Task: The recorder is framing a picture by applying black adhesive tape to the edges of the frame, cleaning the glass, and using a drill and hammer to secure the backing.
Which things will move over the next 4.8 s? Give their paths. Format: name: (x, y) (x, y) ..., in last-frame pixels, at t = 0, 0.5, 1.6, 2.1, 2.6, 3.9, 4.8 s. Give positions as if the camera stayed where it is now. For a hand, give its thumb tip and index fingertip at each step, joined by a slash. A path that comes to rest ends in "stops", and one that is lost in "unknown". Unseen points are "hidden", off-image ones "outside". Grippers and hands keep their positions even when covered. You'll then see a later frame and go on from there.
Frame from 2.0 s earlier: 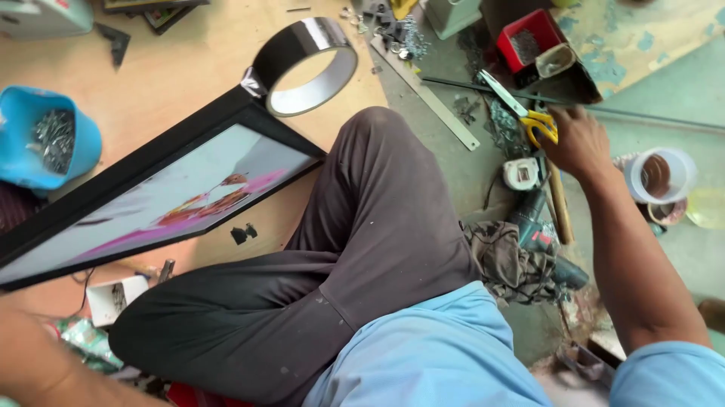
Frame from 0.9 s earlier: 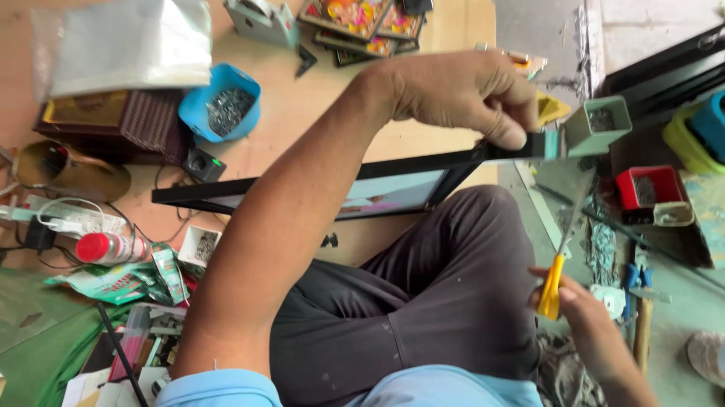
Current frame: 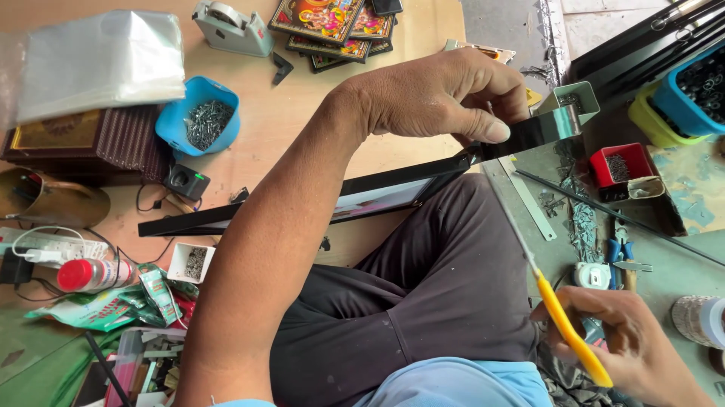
black picture frame: (338, 199) (338, 199) (338, 199) (338, 199) (347, 177) (359, 178) (337, 175)
roll of black tape: (532, 131) (547, 134) (574, 92) (632, 225) (658, 301) (673, 304) (673, 304)
yellow-handled scissors: (539, 277) (507, 242) (564, 254) stops
left hand: (502, 137)/(511, 129) (507, 145)/(519, 136) (528, 106)/(541, 90) (472, 182)/(531, 72) (439, 145)/(463, 108) (450, 140)/(490, 72) (316, 167)/(301, 124)
right hand: (550, 348)/(545, 306) (506, 314)/(516, 290) (582, 188)/(623, 140) (615, 228)/(623, 233) (661, 309)/(655, 310) (600, 311)/(607, 307) (599, 378)/(572, 340)

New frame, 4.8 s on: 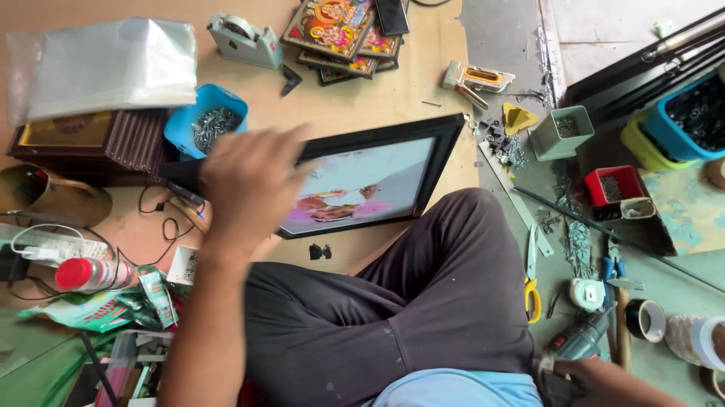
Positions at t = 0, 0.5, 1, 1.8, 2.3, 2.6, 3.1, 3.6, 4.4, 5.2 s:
black picture frame: (340, 181) (344, 172) (325, 177) (356, 179) (332, 201) (293, 222) (418, 262) (385, 290) (394, 280) (383, 264)
grey patterned rag: (557, 382) (518, 317) (377, 86) (496, 308) (519, 258) hidden (253, 254) (508, 158) (548, 172) (555, 380)
left hand: (323, 172)/(312, 130) (219, 155)/(216, 154) (302, 68)/(304, 82) outside/(261, 34) (327, 58)/(313, 26) (250, 167)/(226, 118) (180, 307)/(195, 300) (211, 296)/(222, 299) (256, 230)/(263, 247) (289, 237)/(286, 225)

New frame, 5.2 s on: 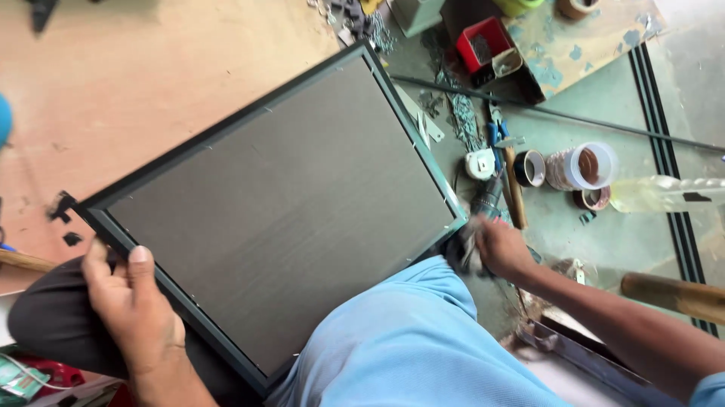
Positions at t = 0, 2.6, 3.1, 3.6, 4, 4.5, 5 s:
black picture frame: (278, 215) (293, 237) (304, 239) (291, 250) (280, 247) (282, 244) (294, 253)
roll of black tape: (530, 168) hidden hidden (431, 87) (423, 90) (423, 95) (398, 106)
grey patterned rag: (470, 246) hidden hidden (482, 301) stops
left hand: (129, 243)/(117, 229) (56, 241)/(66, 245) (65, 230)/(79, 234) (70, 232)/(79, 233) (64, 234)/(71, 239) (62, 233)/(72, 237) (82, 225)/(85, 210)

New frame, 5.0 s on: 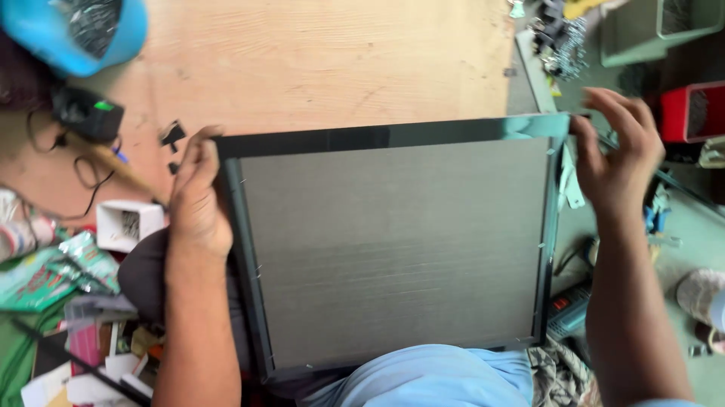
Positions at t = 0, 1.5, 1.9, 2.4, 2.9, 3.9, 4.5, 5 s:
black picture frame: (391, 246) (392, 252) (379, 243) (411, 225) (411, 225) (411, 225) (417, 239) (390, 249)
roll of black tape: (582, 122) hidden hidden (555, 116) (554, 126) (652, 43) (346, 86) (413, 237)
yellow-handled scissors: (566, 187) (566, 187) (566, 187) (571, 228) (561, 235) (574, 198) (552, 234) (552, 234)
left hand: (204, 145)/(211, 128) (229, 153)/(225, 142) (207, 149)/(201, 145) (219, 89)/(226, 93) (589, 111)/(544, 100) (640, 65)/(644, 59) (348, 127)/(351, 117) (394, 276)/(390, 263)
right hand: (568, 123)/(579, 100) (259, 250)/(272, 168) (459, 174)/(526, 109) (559, 231)/(572, 231) (544, 265)/(561, 258) (560, 242)/(550, 224) (547, 144)/(567, 108) (449, 235)/(479, 177)

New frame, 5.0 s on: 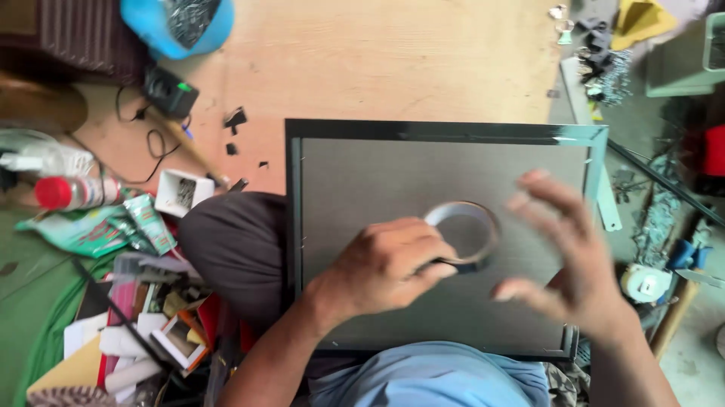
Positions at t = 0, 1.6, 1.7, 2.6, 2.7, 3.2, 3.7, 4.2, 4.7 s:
black picture frame: (442, 240) (445, 238) (429, 241) (413, 240) (412, 241) (417, 242) (411, 241) (441, 247) (437, 231)
roll of black tape: (462, 235) hidden hidden (681, 167) (680, 166) (714, 168) (683, 162) (632, 159) (628, 157)
left hand: (443, 266)/(440, 253) (272, 142)/(273, 148) (269, 145)/(270, 145) (272, 143)/(268, 147) (270, 144)/(267, 146) (270, 146)/(268, 150) (269, 145)/(266, 149) (274, 146)/(274, 146) (275, 141)/(287, 137)

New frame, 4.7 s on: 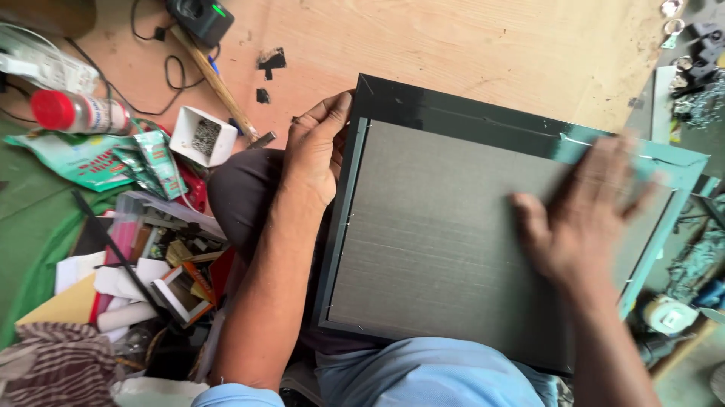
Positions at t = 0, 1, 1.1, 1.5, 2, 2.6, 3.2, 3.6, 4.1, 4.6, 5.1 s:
black picture frame: (493, 226) (496, 230) (483, 243) (458, 240) (442, 216) (488, 217) (488, 217) (488, 217) (470, 227) (479, 225) (511, 313)
roll of black tape: (707, 187) (707, 187) (707, 187) (707, 187) (707, 187) (721, 166) outside outside outside (195, 135) (102, 240)
yellow-handled scissors: (661, 278) (661, 278) (661, 278) (661, 278) (661, 278) (646, 265) (678, 258) (683, 253) (662, 291) hidden hidden
left hand: (343, 98)/(355, 96) (343, 97)/(358, 87) (362, 106)/(368, 91) (367, 112)/(363, 93) (350, 114)/(346, 96) outside outside outside outside (191, 202)/(187, 184) (114, 310)/(109, 294)
right hand: (523, 195)/(613, 141) (368, 277)/(353, 220) (375, 231)/(378, 163) (560, 216)/(645, 149) (695, 259)/outside (630, 303)/(652, 296) (665, 309)/(657, 285) (645, 293)/(642, 277) (686, 198)/outside (662, 159)/(689, 139) (546, 248)/(603, 195)

